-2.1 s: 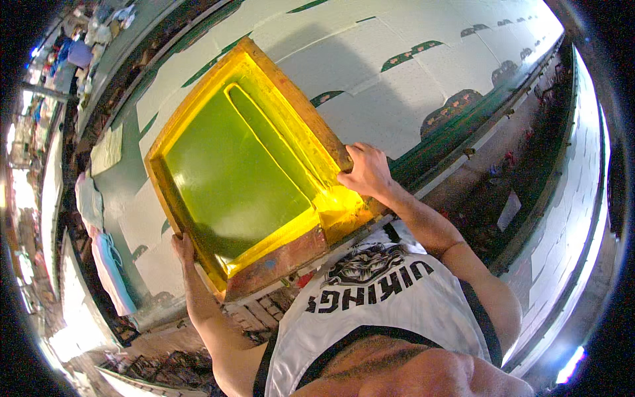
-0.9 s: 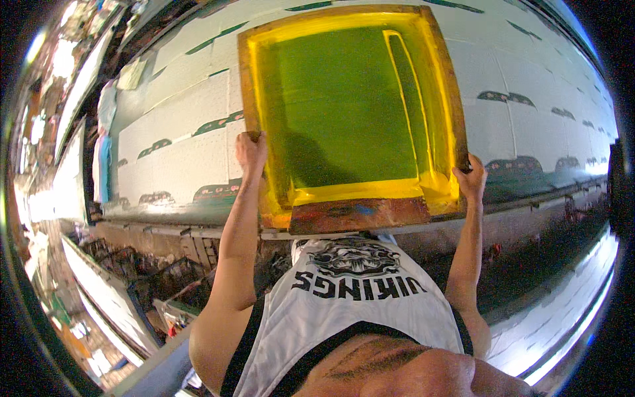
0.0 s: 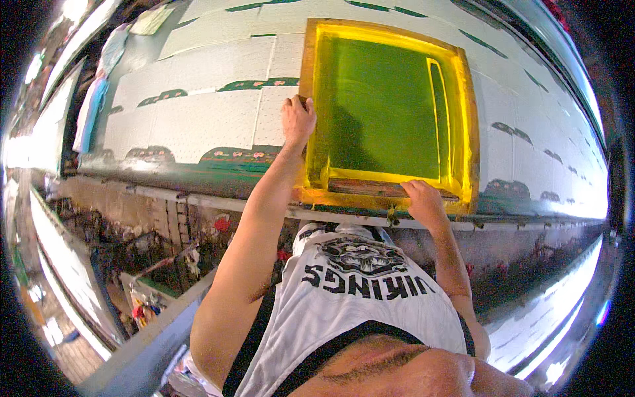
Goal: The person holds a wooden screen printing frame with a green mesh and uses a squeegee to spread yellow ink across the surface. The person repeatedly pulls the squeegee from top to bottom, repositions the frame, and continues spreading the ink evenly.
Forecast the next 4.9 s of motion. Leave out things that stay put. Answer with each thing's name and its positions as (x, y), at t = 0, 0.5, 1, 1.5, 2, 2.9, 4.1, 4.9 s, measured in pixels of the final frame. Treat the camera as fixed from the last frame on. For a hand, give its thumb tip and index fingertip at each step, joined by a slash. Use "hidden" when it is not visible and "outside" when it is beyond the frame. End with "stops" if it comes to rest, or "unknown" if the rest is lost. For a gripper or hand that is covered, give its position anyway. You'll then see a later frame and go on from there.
wooden screen printing frame with green mesh: (387, 111) (387, 115) (385, 117) (386, 115) (387, 121) (388, 115) (392, 119) (427, 123)
wooden squeegee: (389, 191) (393, 153) (389, 53) (389, 50) (393, 68) (397, 173) (380, 204) (404, 205)
left hand: (311, 102)/(301, 99) (311, 103)/(304, 90) (306, 106)/(300, 92) (303, 107)/(298, 94) (305, 107)/(299, 95) (311, 105)/(302, 89) (299, 110)/(289, 94) (311, 101)/(301, 84)
right hand: (413, 201)/(404, 185) (402, 160)/(398, 147) (396, 55)/(396, 51) (395, 53)/(396, 50) (402, 69)/(397, 66) (409, 179)/(403, 170) (450, 174)/(464, 165) (486, 172)/(492, 162)

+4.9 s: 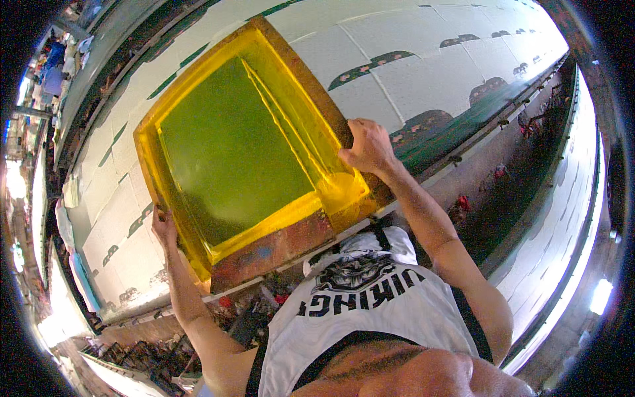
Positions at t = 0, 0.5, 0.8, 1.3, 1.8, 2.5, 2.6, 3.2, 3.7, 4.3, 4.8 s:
wooden screen printing frame with green mesh: (248, 154) (363, 81) (391, 75) (395, 79) (385, 82) (391, 83) (390, 81) (388, 83) (389, 90) (388, 88) (377, 89)
wooden squeegee: (273, 251) (400, 162) (433, 154) (433, 152) (439, 143) (386, 76) (374, 57) (344, 22) (399, 84) (431, 131) (437, 150)
left hand: (168, 209)/(155, 202) (265, 129)/(244, 121) (312, 118)/(293, 106) (314, 119)/(296, 108) (319, 116)/(301, 106) (325, 110)/(313, 103) (325, 109)/(313, 102) (326, 114)/(312, 105) (321, 111)/(308, 104) (320, 111)/(306, 101) (309, 119)/(293, 112)
right hand: (345, 149)/(351, 127) (446, 90)/(445, 79) (464, 88)/(464, 77) (465, 89)/(466, 74) (448, 147)/(436, 137) (396, 82)/(386, 73) (377, 57)/(376, 57) (349, 22)/(346, 20) (403, 84)/(402, 83) (437, 132)/(431, 129) (456, 144)/(444, 130)

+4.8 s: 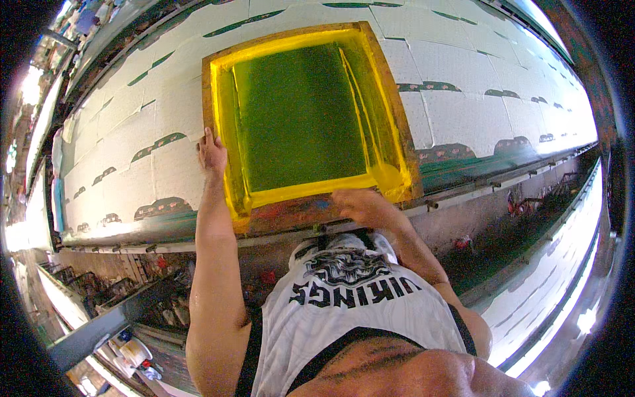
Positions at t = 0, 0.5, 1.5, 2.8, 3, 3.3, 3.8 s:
wooden screen printing frame with green mesh: (306, 121) (305, 120) (434, 89) (453, 110) (459, 111) stops
wooden squeegee: (313, 210) (315, 213) (443, 174) (465, 182) (488, 175) (486, 170) (461, 81)
left hand: (218, 138)/(207, 127) (214, 138)/(199, 138) (334, 84)/(307, 85) (406, 107)/(389, 108) (408, 107)/(391, 104) (410, 104)/(400, 92) (412, 106)/(404, 95)
right hand: (344, 212)/(337, 191) (396, 147)/(408, 136) (499, 130)/(502, 121) (502, 164)/(501, 150) (489, 186)/(483, 173) (485, 172)/(480, 162) (461, 82)/(457, 80)

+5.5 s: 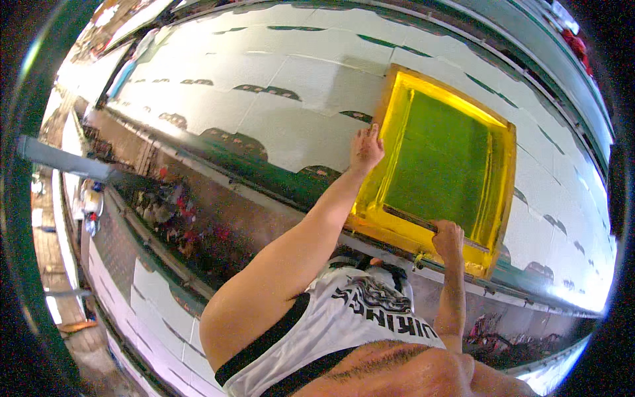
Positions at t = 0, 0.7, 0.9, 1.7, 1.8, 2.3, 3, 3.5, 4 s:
wooden screen printing frame with green mesh: (439, 167) (444, 171) (441, 174) (450, 177) (452, 177) (477, 187) (545, 237) (539, 241) (532, 238)
wooden squeegee: (437, 230) (426, 248) (409, 246) (417, 252) (420, 252) (439, 259) (521, 297) (516, 299) (508, 298)
left hand: (379, 139)/(376, 124) (380, 135)/(377, 119) (376, 133)/(375, 117) (375, 136)/(372, 119) (375, 137)/(372, 120) (383, 131)/(378, 114) (509, 208)/(512, 191) (504, 212)/(505, 197) (508, 214)/(508, 201)
right hand: (439, 234)/(433, 225) (427, 265)/(427, 245) (463, 260)/(466, 245) (490, 241)/(497, 239) (493, 242)/(499, 239) (516, 245)/(523, 240) (555, 283)/(559, 277) (552, 283)/(555, 278) (537, 298)/(542, 286)

